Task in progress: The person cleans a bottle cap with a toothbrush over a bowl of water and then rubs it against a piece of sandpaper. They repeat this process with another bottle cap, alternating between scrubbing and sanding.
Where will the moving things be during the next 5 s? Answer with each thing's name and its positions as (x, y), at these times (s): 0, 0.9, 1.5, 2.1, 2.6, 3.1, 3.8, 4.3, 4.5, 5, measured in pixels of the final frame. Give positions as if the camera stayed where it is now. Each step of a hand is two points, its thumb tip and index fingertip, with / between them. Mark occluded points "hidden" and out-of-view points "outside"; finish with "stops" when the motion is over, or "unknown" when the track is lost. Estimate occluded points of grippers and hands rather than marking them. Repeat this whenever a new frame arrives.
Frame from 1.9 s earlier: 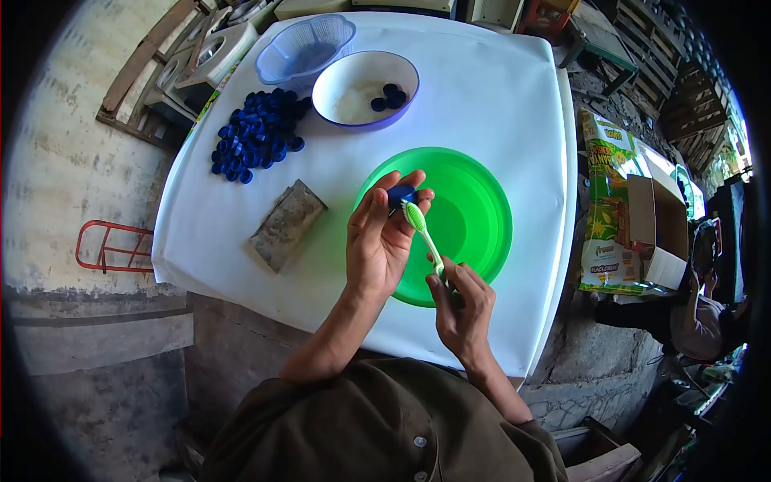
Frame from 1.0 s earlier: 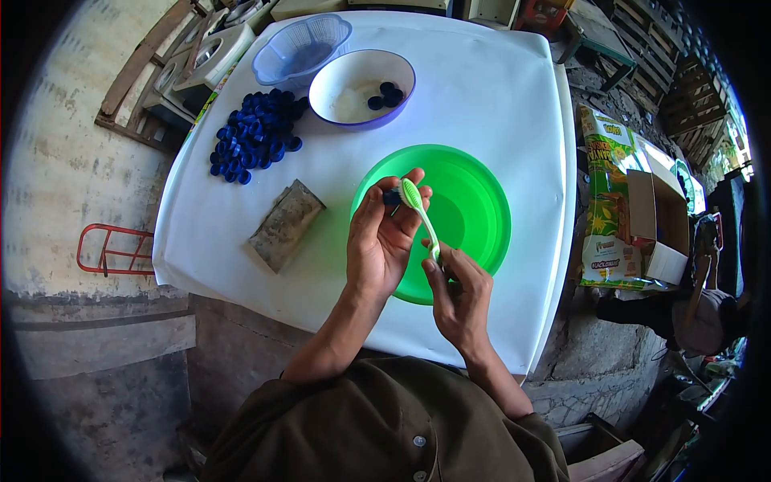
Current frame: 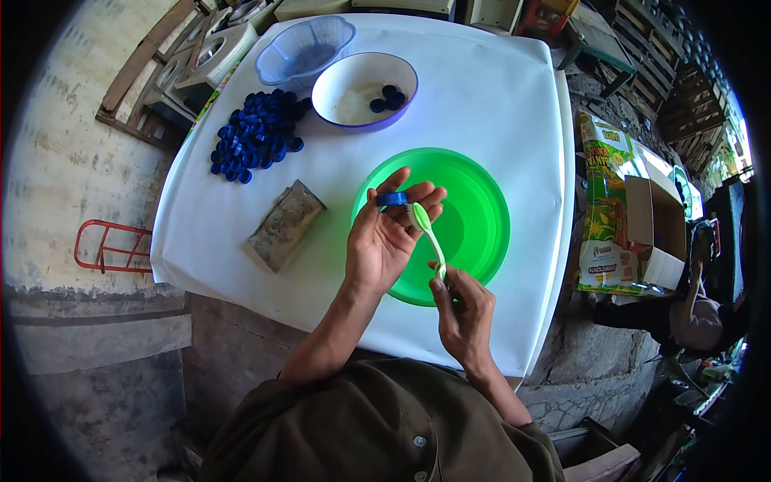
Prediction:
green and white toothbrush: (438, 253) (489, 238) (475, 241) (482, 232) (476, 239) (468, 243) (501, 236) (505, 230) (511, 227) (489, 225)
blue bottle cap: (392, 199) (431, 248) (433, 232) (436, 211) (433, 215) (440, 214) (434, 227) (421, 235) (309, 215) (280, 228)
left hand: (365, 193)/(405, 169) (426, 251)/(427, 236) (421, 247)/(428, 229) (437, 226)/(427, 186) (436, 231)/(415, 177) (442, 233)/(428, 181) (436, 237)/(440, 210) (425, 249)/(431, 225) (318, 221)/(309, 198) (289, 232)/(277, 216)
right hand: (434, 282)/(436, 267) (493, 263)/(499, 256) (491, 261)/(492, 261) (484, 267)/(488, 244) (482, 270)/(482, 238) (475, 273)/(475, 242) (503, 272)/(508, 241) (503, 268)/(509, 243) (510, 261)/(517, 237) (493, 263)/(497, 237)

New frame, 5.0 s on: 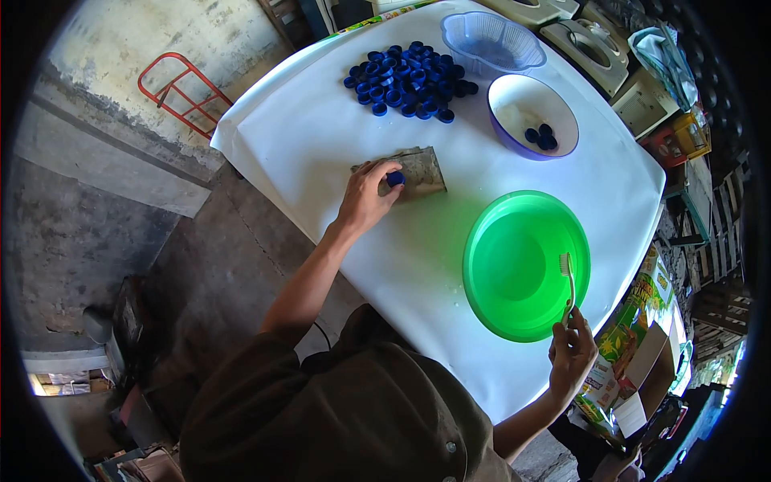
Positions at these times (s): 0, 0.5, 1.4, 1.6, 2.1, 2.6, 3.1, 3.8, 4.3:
green and white toothbrush: (571, 295) (565, 296) (606, 307) (609, 316) (615, 324) (611, 323) (607, 317) (604, 311) (603, 320)
blue bottle cap: (394, 178) (398, 171) (414, 175) (413, 181) (409, 181) (412, 175) (414, 169) (423, 169) (418, 174)
left hand: (399, 187)/(400, 167) (404, 181)/(404, 166) (413, 188)/(408, 183) (411, 192)/(407, 187) (413, 185)/(420, 171) (417, 178)/(424, 162) (420, 180)/(418, 157) (432, 181)/(429, 150) (421, 198)/(431, 169)
right hand: (557, 326)/(570, 308) (549, 328)/(562, 309) (581, 295)/(582, 305) (586, 307)/(586, 317) (588, 316)/(589, 325) (584, 315)/(586, 325) (577, 315)/(578, 322) (570, 314)/(571, 318) (568, 323)/(569, 326)

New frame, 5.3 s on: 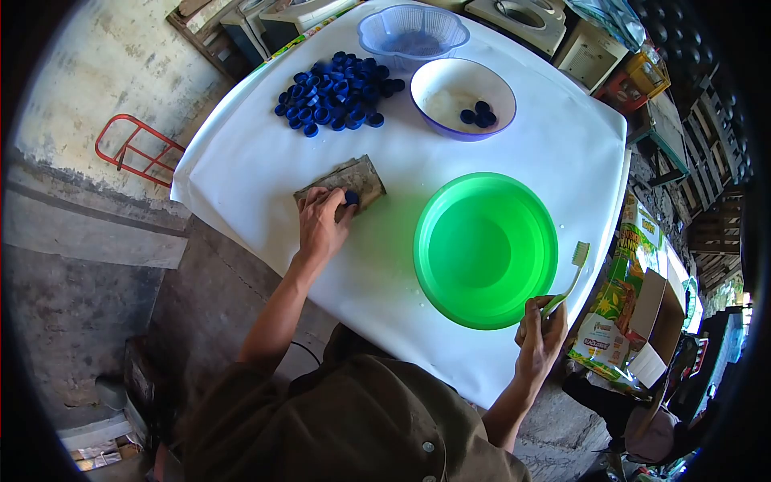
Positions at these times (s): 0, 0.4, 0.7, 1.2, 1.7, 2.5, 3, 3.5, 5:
green and white toothbrush: (569, 289) (571, 291) (569, 289) (556, 286) (534, 285) (551, 286) (537, 273) (510, 265) (512, 273)
blue bottle cap: (351, 198) (389, 128) (485, 117) (470, 127) stops
blue bottle cap: hidden hidden hidden hidden (362, 118) (480, 252) (473, 250) (489, 231) (497, 231)
left hand: (348, 209)/(345, 193) (389, 127)/(397, 119) (480, 107)/(484, 104) (371, 93)/(360, 84) (368, 122)/(360, 106) (473, 259)/(485, 244) (460, 251)/(481, 242) (482, 243)/(501, 219) (501, 212)/(503, 233)
right hand: (532, 302)/(534, 306) (536, 303)/(538, 307) (535, 304)/(536, 306) (528, 303)/(528, 305) (518, 310)/(521, 298) (531, 319)/(539, 304) (535, 297)/(543, 278) (521, 288)/(521, 280) (512, 302)/(520, 274)

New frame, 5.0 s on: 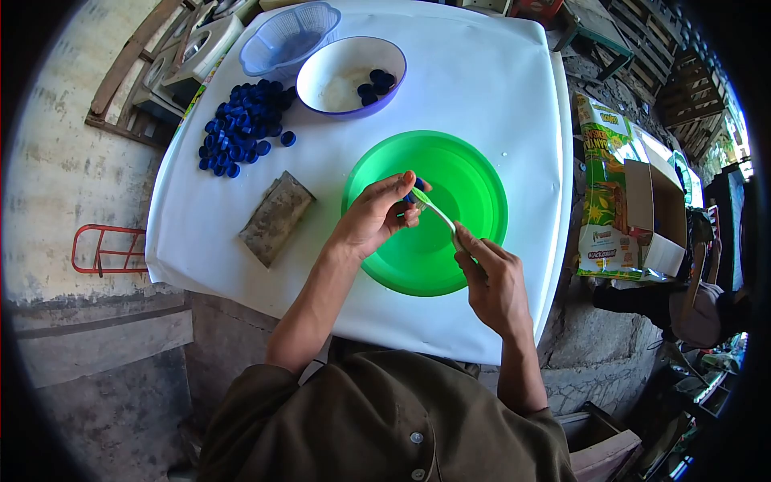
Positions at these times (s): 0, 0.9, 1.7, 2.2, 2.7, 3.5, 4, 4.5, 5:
green and white toothbrush: (451, 225) (478, 222) (496, 215) (458, 227) (453, 236) (446, 236) (450, 232) (441, 239) (441, 242)
blue bottle cap: (414, 190) (404, 178) (411, 187) (413, 194) (412, 200) (408, 197) (405, 201) (399, 204) (397, 208)
left hand: (409, 171)/(425, 189) (406, 185)/(409, 161) (418, 198)/(415, 175) (406, 181)/(425, 188) (402, 190)/(420, 188) (397, 211)/(403, 182) (399, 219)/(402, 186) (393, 225)/(393, 194) (394, 230)/(389, 201)
right hand: (464, 255)/(460, 223) (490, 250)/(490, 220) (500, 250)/(503, 221) (468, 258)/(463, 227) (462, 263)/(458, 233) (460, 262)/(458, 230) (460, 262)/(456, 231) (449, 274)/(446, 239) (452, 274)/(449, 239)

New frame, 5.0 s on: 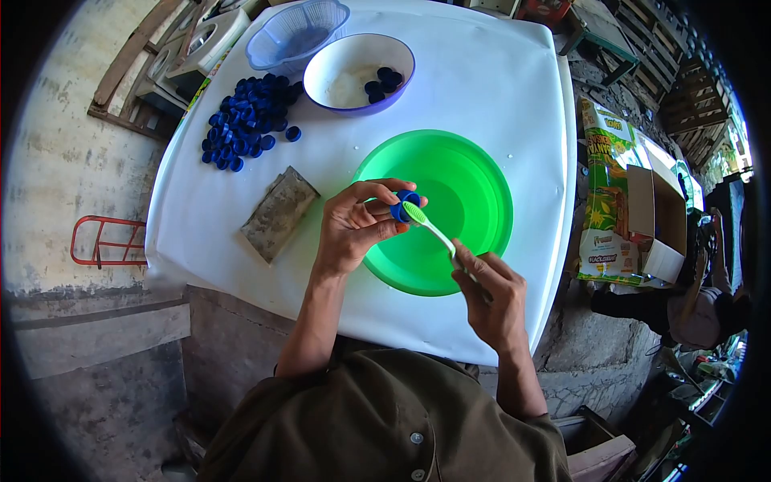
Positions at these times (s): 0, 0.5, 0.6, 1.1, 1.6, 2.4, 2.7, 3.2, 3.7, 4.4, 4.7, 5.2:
left hand: (400, 228)/(397, 199) (402, 225)/(399, 189) (400, 227)/(398, 188) (390, 209)/(407, 189) (392, 208)/(414, 189) (401, 216)/(416, 187) (398, 213)/(419, 195) (407, 216)/(419, 181) (399, 204)/(425, 185) (385, 191)/(417, 197) (393, 198)/(420, 194) (397, 185)/(424, 222)

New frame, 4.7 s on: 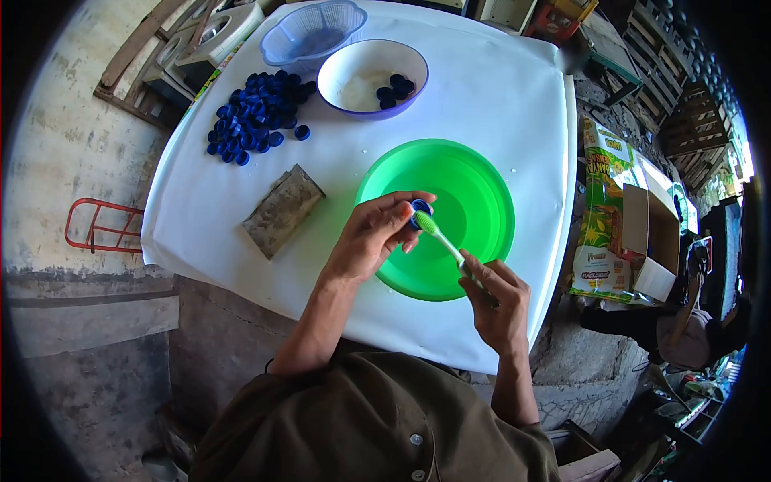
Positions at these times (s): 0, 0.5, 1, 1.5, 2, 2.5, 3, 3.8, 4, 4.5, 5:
green and white toothbrush: (455, 253) (449, 256) (452, 252) (459, 252) (479, 244) (481, 228) (465, 232) (465, 230) (455, 235) (460, 229) (464, 227)
blue bottle cap: (420, 214) (413, 223) (412, 223) (424, 207) (424, 201) (424, 195) (426, 196) (432, 204) (417, 195) (427, 194) hidden
left hand: (405, 202)/(429, 200) (409, 190)/(430, 228) (406, 190)/(431, 223) (427, 207)/(432, 201) (415, 241)/(426, 218) (427, 208)/(423, 171) (423, 205)/(427, 186) (417, 210)/(433, 191) (403, 194)/(420, 180) (410, 193)/(428, 179) (427, 200)/(437, 181)
right hand: (464, 282)/(462, 252) (465, 276)/(459, 249) (468, 275)/(464, 246) (467, 281)/(468, 257) (495, 265)/(490, 248) (492, 255)/(492, 233) (473, 268)/(473, 231) (467, 266)/(469, 227) (460, 272)/(463, 233) (461, 264)/(465, 228) (459, 270)/(465, 233)

